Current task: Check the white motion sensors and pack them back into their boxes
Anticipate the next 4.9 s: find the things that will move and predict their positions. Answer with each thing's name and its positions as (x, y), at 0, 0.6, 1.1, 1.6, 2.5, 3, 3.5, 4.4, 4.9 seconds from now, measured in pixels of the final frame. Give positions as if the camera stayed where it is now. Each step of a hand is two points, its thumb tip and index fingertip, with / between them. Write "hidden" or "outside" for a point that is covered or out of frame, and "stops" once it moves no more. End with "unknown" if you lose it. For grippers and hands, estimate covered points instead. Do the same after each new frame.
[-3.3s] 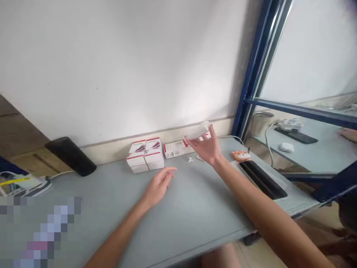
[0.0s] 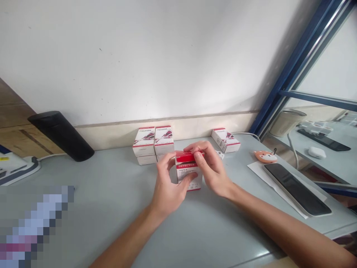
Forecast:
white motion sensor in clear bag: hidden hidden hidden hidden hidden (185, 164) (179, 159) hidden hidden
red and white sensor box: (188, 170) (176, 159) (178, 162) (193, 166) (186, 162) (183, 165) (179, 161) (181, 166) (184, 169)
white mounting plate: (221, 155) (221, 155) (221, 155) (221, 155) (221, 155) (219, 154) (217, 153) (183, 167) (185, 159)
small white swivel mount: (205, 154) (205, 154) (205, 145) hidden hidden hidden hidden hidden hidden
left hand: (193, 174)/(176, 156) (178, 161)/(161, 154) (183, 167)/(166, 157) (191, 177)/(187, 176) (188, 173)/(182, 160) (189, 173)/(181, 165) (183, 167)/(172, 158) (186, 171)/(175, 157) (188, 169)/(176, 155)
right hand: (198, 153)/(194, 157) (180, 177)/(181, 147) (199, 147)/(196, 147) (203, 138)/(200, 153) (187, 172)/(187, 174) (191, 156)/(193, 150) (218, 154)/(217, 152) (195, 161)/(182, 165) (198, 151)/(189, 150)

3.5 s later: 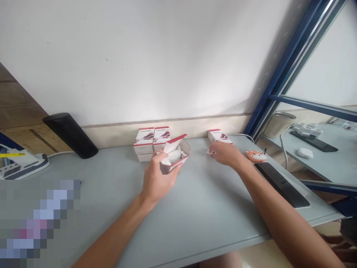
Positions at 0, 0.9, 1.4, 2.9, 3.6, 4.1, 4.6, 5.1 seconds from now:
red and white sensor box: (175, 158) (176, 162) (178, 165) (164, 130) (137, 131) (143, 132) stops
red and white sensor box: (220, 138) (220, 138) (220, 138) (220, 138) (220, 138) (216, 137) (196, 136) (179, 159)
white mounting plate: (211, 153) (175, 162) (178, 155) hidden hidden hidden hidden hidden
left hand: (178, 164)/(168, 155) (180, 167)/(170, 154) (181, 165)/(171, 152) (134, 144)/(131, 136) (128, 144)/(133, 138) (135, 145)/(133, 138) (191, 161)/(183, 145) (184, 172)/(173, 153)
right hand: (212, 154)/(211, 152) (187, 157)/(176, 161) (189, 149)/(182, 148) (169, 150)/(175, 129) (132, 144)/(125, 135) (215, 141)/(219, 134) (208, 134)/(196, 139) (184, 159)/(182, 148)

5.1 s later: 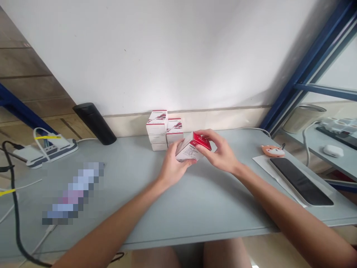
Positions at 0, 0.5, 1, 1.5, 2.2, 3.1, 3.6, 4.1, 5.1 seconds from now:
red and white sensor box: (191, 147) (197, 151) (208, 169) (202, 158) (192, 154) (187, 150) (187, 151) (186, 152) (184, 145)
white motion sensor: hidden hidden hidden hidden hidden hidden (184, 152) (185, 153) (185, 144)
white mounting plate: hidden hidden hidden hidden (191, 157) (190, 154) (202, 142) (204, 142) (209, 143)
left hand: (196, 160)/(185, 142) (192, 162)/(190, 143) (192, 169)/(206, 171) (192, 162)/(208, 158) (193, 160)/(188, 156) (187, 155)/(185, 157) (189, 159)/(179, 158) (191, 162)/(182, 150) (185, 154)/(175, 146)
right hand: (196, 147)/(195, 137) (215, 128)/(206, 133) (198, 149)/(193, 145) (209, 138)/(207, 137) (204, 151)/(198, 142) (194, 155)/(194, 151) (207, 141)/(207, 141) (201, 160)/(194, 158) (209, 143)/(209, 143)

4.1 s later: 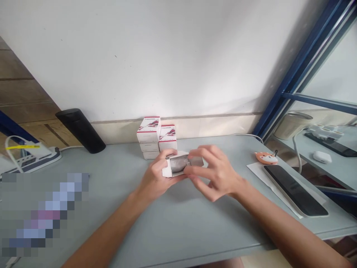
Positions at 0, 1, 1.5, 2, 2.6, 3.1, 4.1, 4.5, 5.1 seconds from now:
red and white sensor box: (178, 165) (175, 156) (182, 159) (184, 157) (201, 138) (196, 135) (192, 136) stops
white motion sensor: (178, 164) (178, 155) (185, 155) (211, 139) (233, 124) (238, 126) (198, 152) (189, 163) (185, 164)
clear plastic bag: hidden hidden hidden hidden (237, 124) (241, 126) (203, 144) (203, 147) (220, 143)
left hand: (185, 173)/(176, 161) (178, 164)/(167, 157) (182, 167)/(178, 164) (184, 166)/(186, 164) (195, 146)/(209, 135) (195, 138)/(204, 130) (186, 159)/(194, 158) (187, 163)/(194, 158) (180, 156)/(186, 154)
right hand: (195, 172)/(188, 171) (204, 151)/(204, 151) (197, 149)/(193, 149) (195, 148)/(194, 150) (257, 122)/(253, 126) (262, 126)/(258, 129) (217, 129)/(217, 140) (224, 126)/(221, 135) (235, 131)/(237, 130)

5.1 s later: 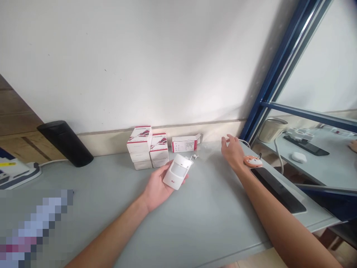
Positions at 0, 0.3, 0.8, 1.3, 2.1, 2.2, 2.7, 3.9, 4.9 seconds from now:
white motion sensor: (177, 172) (176, 171) (180, 170) (183, 175) (183, 180) (183, 179) (182, 180) (175, 173) (183, 176)
left hand: (172, 165)/(179, 162) (170, 166)/(176, 161) (174, 163)/(187, 164) (179, 167)/(190, 172) (178, 173)/(191, 176) (178, 173)/(191, 176) (179, 173)/(187, 175) (170, 168)/(177, 166) (180, 172)/(183, 167)
right hand: (224, 138)/(226, 136) (215, 140)/(213, 137) (190, 152)/(191, 162) (228, 128)/(229, 133) (241, 123)/(239, 133) (240, 123)/(239, 133) (238, 125)/(236, 131) (187, 158)/(193, 165) (207, 148)/(207, 150)

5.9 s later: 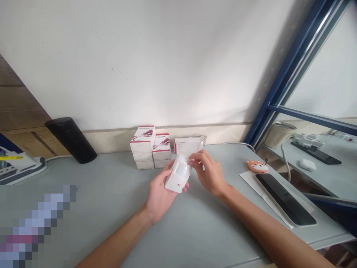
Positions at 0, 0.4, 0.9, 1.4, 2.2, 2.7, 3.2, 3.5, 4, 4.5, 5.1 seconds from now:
white motion sensor: (178, 174) (178, 170) (173, 169) (177, 169) (180, 167) (180, 166) (170, 161) (169, 162) (179, 160) (178, 169) (178, 159)
clear plastic bag: (189, 150) (189, 147) (181, 144) (181, 148) (182, 160) (181, 163) (170, 161) (171, 162) (180, 160) (178, 171) (181, 159)
left hand: (174, 168)/(182, 162) (174, 168)/(177, 157) (170, 166)/(175, 163) (175, 166)/(178, 163) (182, 177)/(181, 166) (184, 177)/(181, 164) (171, 162)/(174, 154) (172, 162)/(177, 155) (176, 170)/(169, 151) (174, 165)/(173, 158) (168, 159)/(175, 170)
right hand: (194, 160)/(190, 161) (192, 160)/(187, 159) (186, 166)/(183, 168) (185, 164)/(184, 163) (184, 180)/(185, 172) (182, 185)/(180, 176) (187, 164)/(191, 169) (184, 166)/(183, 163) (195, 162)/(196, 158) (191, 159)/(195, 166) (194, 154)/(195, 163)

